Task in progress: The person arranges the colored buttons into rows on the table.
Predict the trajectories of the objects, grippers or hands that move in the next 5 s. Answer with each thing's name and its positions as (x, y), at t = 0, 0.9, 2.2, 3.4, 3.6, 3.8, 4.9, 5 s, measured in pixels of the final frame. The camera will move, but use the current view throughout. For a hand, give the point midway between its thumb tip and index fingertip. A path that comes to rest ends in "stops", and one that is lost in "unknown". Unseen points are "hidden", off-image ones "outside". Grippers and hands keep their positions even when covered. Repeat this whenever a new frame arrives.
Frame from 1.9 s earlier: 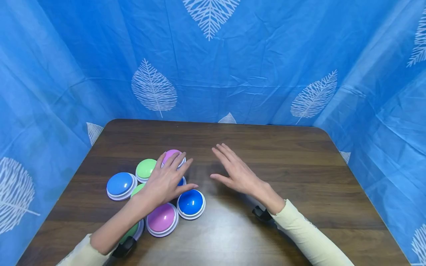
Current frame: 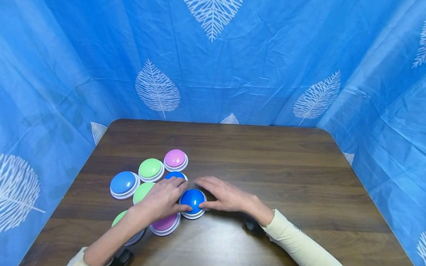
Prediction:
dark blue button: (193, 203) (194, 203) (195, 201) (200, 172) (201, 164) (202, 158) (208, 151) (208, 151)
left hand: (191, 197) (195, 204) (197, 202) (200, 169) (202, 162) (204, 157) (209, 149) (209, 148)
right hand: (198, 195) (197, 202) (195, 198) (201, 172) (203, 164) (204, 158) (209, 150) (209, 149)

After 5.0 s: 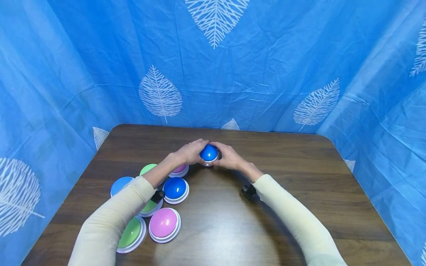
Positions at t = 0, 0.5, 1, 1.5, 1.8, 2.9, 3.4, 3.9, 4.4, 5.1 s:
left hand: (209, 152) (210, 151) (211, 151) (211, 151) (211, 150) (202, 153) (190, 166) (178, 182) (164, 203) (160, 224)
right hand: (210, 153) (211, 151) (211, 151) (211, 151) (211, 151) (205, 155) (195, 167) (187, 187) (179, 213) (170, 227)

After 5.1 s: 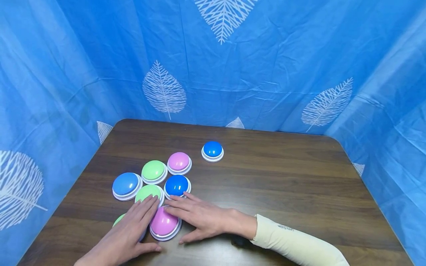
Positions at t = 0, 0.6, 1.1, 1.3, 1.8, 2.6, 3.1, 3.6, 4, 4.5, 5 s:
pink button: (165, 223) (165, 223) (165, 223) (165, 223) (166, 222) (165, 222) (165, 223) (166, 222) (172, 213) (187, 196) (202, 178)
left hand: (162, 225) (164, 227) (163, 228) (162, 228) (162, 227) (163, 226) (163, 227) (164, 225) (170, 216) (184, 198) (199, 181)
right hand: (172, 228) (168, 227) (168, 226) (168, 224) (167, 223) (167, 223) (167, 224) (169, 222) (175, 213) (190, 196) (206, 179)

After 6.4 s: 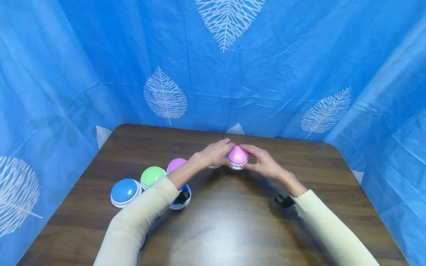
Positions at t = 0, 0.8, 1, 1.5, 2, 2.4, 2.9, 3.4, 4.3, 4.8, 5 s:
left hand: (236, 157) (234, 160) (234, 160) (235, 160) (235, 159) (231, 153) (209, 149) (186, 156) (178, 169) stops
right hand: (242, 157) (240, 158) (240, 158) (240, 159) (240, 159) (240, 158) (234, 155) (211, 159) (180, 167) (178, 169) (177, 170)

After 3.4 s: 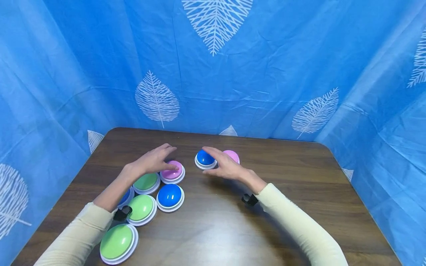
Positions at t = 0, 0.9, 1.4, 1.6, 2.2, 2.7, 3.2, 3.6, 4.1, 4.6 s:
pink button: (172, 172) (172, 171) (172, 171) (171, 172) (171, 171) (172, 172) (171, 171) (172, 170) (178, 167) (188, 164)
left hand: (178, 159) (171, 172) (171, 173) (171, 173) (170, 174) (170, 174) (170, 173) (170, 171) (176, 168) (186, 166)
right hand: (204, 161) (173, 170) stops

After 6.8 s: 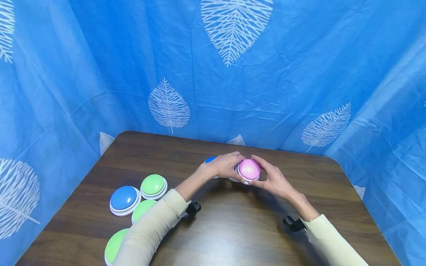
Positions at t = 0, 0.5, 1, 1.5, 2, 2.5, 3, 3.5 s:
pink button: (249, 171) (255, 174) (260, 176) (260, 177) (259, 177) (261, 176) stops
left hand: (249, 173) (255, 175) (258, 177) (259, 179) (258, 180) (258, 178) stops
right hand: (252, 170) (259, 173) (263, 175) (263, 175) (263, 176) (263, 174) stops

